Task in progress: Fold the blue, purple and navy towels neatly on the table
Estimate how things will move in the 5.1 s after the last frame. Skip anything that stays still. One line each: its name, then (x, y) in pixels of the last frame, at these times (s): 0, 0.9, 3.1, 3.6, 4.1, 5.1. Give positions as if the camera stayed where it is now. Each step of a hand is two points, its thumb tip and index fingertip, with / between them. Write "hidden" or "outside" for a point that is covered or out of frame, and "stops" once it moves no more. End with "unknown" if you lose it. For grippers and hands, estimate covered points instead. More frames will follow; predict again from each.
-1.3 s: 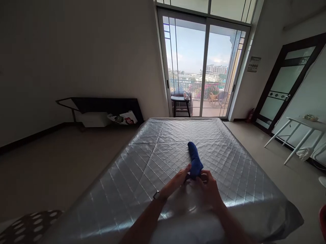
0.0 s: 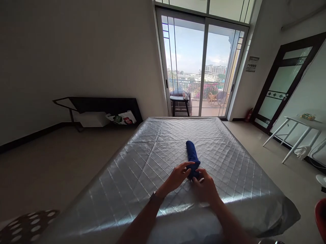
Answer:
blue towel: (193, 158) (195, 160) hidden (162, 243) (180, 189) (181, 159)
left hand: (192, 169)/(194, 165) (194, 172)/(197, 171) unknown
right hand: (194, 177)/(195, 171) (196, 173)/(195, 178) unknown

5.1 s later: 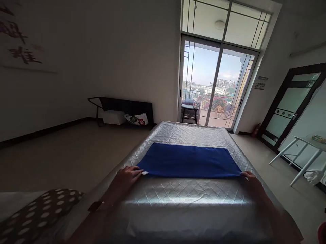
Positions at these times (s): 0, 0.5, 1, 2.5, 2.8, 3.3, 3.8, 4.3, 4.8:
blue towel: (190, 161) (188, 168) stops
left hand: (141, 173)/(143, 172) (132, 183)/(134, 180) (161, 154)/(159, 149) (158, 154)/(156, 149) stops
right hand: (242, 177)/(238, 175) (243, 182)/(240, 182) (177, 159)/(178, 153) (225, 156)/(228, 152) (225, 155)/(228, 152) (186, 158)/(188, 152) (224, 157)/(227, 154) (222, 156)/(223, 151) (187, 157)/(191, 151)

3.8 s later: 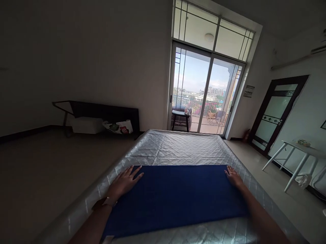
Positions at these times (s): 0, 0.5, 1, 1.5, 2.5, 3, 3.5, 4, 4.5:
left hand: (142, 174)/(140, 167) (142, 174)/(139, 167) (141, 175)/(138, 167) (140, 177)/(137, 168) (151, 181)/(150, 170) (147, 178)/(144, 168) (147, 178)/(144, 168) (146, 178)/(144, 168) (144, 180)/(142, 170)
right hand: (224, 170)/(226, 165) (221, 169)/(222, 163) (181, 175)/(186, 166) (221, 172)/(224, 168) (220, 182)/(223, 176) (199, 181)/(201, 171) (215, 192)/(219, 182) (225, 184)/(226, 178) (210, 172)/(211, 166)

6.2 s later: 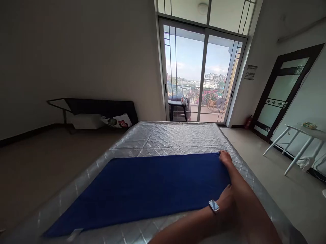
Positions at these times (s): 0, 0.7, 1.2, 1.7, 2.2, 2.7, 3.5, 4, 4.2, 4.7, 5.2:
blue towel: (163, 186) (159, 184) (132, 185) (127, 191) (122, 190) (110, 183) (145, 203) (197, 182) (177, 176) (168, 183) (166, 184)
right hand: (221, 154)/(218, 152) (217, 149)/(216, 149) (146, 137)/(144, 137) (113, 163)/(113, 160) (114, 153)/(111, 153) (144, 128)/(144, 128) (211, 124)/(211, 126) (207, 112)/(208, 112) (172, 132)/(170, 130) (199, 202)/(196, 200) (207, 209)/(200, 205)

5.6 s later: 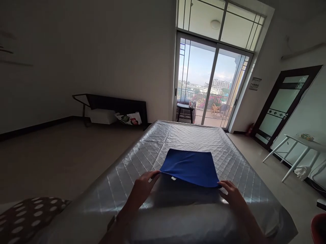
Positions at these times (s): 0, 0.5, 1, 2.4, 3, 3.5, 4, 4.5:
blue towel: (190, 167) (185, 178) (190, 205) (189, 160) (186, 170) stops
left hand: (161, 173)/(161, 173) (141, 160)/(142, 156) (121, 172)/(121, 171) (165, 169)/(161, 171) (153, 186)/(156, 186) (183, 176)/(184, 169) (166, 182)/(162, 171) (196, 168)/(195, 159)
right hand: (219, 188)/(215, 184) (236, 163)/(229, 159) (263, 177)/(252, 170) (214, 172)/(210, 175) (217, 187)/(211, 189) (203, 174)/(204, 167) (202, 169)/(204, 163) (201, 160)/(204, 155)

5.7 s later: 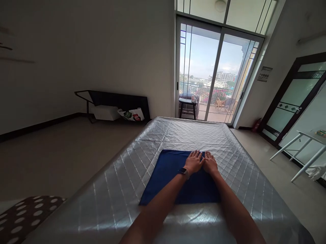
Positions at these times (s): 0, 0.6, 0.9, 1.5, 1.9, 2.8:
left hand: (201, 160)/(201, 153) (169, 154)/(164, 149) (169, 154)/(164, 148) (188, 157)/(184, 151) (169, 155)/(164, 150) (196, 167)/(197, 160)

